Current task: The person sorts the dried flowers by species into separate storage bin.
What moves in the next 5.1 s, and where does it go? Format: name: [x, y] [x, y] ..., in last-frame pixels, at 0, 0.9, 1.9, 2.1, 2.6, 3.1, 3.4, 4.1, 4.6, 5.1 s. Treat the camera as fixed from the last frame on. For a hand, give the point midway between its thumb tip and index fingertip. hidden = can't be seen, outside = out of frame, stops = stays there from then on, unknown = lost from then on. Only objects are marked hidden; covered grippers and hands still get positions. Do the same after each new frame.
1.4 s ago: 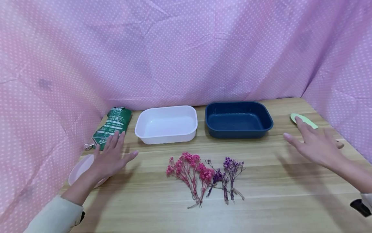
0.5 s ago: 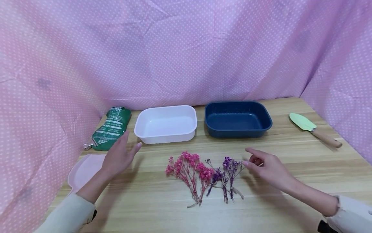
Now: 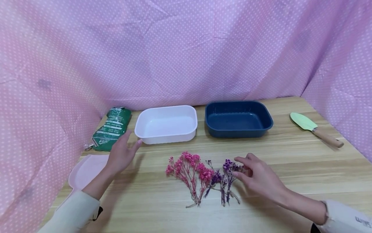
branching purple dried flower sprig: [230, 173] [231, 167] [219, 144] [215, 138] [206, 122] [192, 109] [186, 105] [174, 125] stops
left hand: [132, 135] [139, 131] stops
right hand: [232, 169] [236, 171] [225, 152] [220, 145] [211, 128] [195, 116] [188, 111] [186, 113] [212, 119] [233, 137]

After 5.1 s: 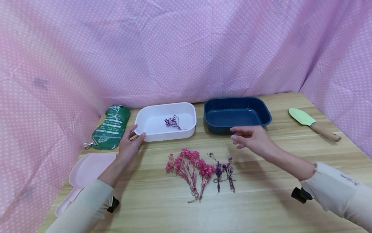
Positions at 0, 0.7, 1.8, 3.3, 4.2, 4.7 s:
sparse purple dried flower sprig: [228, 172] [228, 172] [232, 164] [210, 120] [185, 109] [175, 122]
right hand: [231, 134] [234, 154] [236, 169] [210, 126] [183, 112] [181, 111]

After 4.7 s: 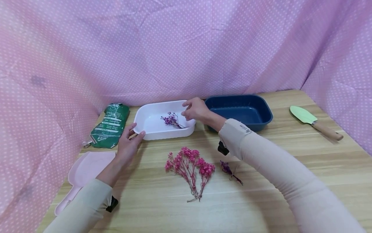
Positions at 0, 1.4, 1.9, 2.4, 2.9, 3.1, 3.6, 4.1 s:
compact purple dried flower sprig: [228, 171] [228, 171] [228, 171] [230, 170] [226, 158] [220, 148] [209, 131] [195, 112]
right hand: [180, 110] [230, 145] [230, 167] [232, 173] [227, 161] [221, 151] [208, 133] [194, 115]

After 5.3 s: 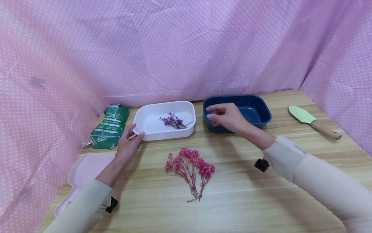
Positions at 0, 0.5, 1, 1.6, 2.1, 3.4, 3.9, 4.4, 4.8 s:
pink dried flower sprig: [178, 170] [178, 170] [178, 170] [178, 170] [178, 170] [178, 170] [181, 162] [178, 160] [184, 151]
left hand: [136, 127] [136, 128] [133, 127] [130, 143] [141, 152] [173, 172] [177, 170] [174, 167] [178, 159]
right hand: [207, 113] [246, 130] [259, 134] [279, 116] [271, 109] [265, 111] stops

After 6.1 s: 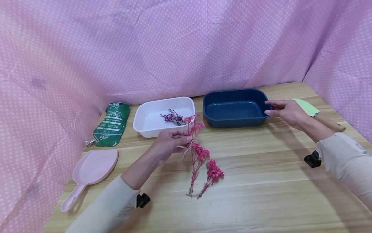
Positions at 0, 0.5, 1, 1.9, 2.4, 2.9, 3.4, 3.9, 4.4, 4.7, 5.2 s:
pink dried flower sprig: [194, 131] [199, 116] [210, 106] [216, 100] [224, 110] stops
left hand: [189, 137] [198, 120] [210, 110] [221, 104] [217, 106] [201, 121] [176, 143] [181, 160] [193, 170] [192, 174] [191, 171]

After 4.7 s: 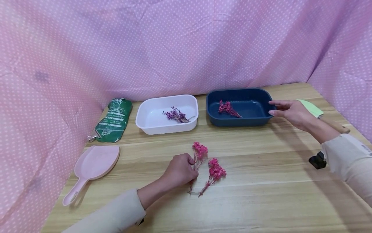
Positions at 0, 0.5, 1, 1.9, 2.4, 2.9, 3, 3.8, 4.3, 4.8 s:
pink dried flower sprig: [198, 159] [194, 157] [196, 145] [221, 107] [222, 100] [222, 98] [224, 102] stops
left hand: [194, 172] [193, 169] [197, 156] [225, 117] [227, 105] [228, 104] [227, 105] [213, 117] [206, 133] [195, 153]

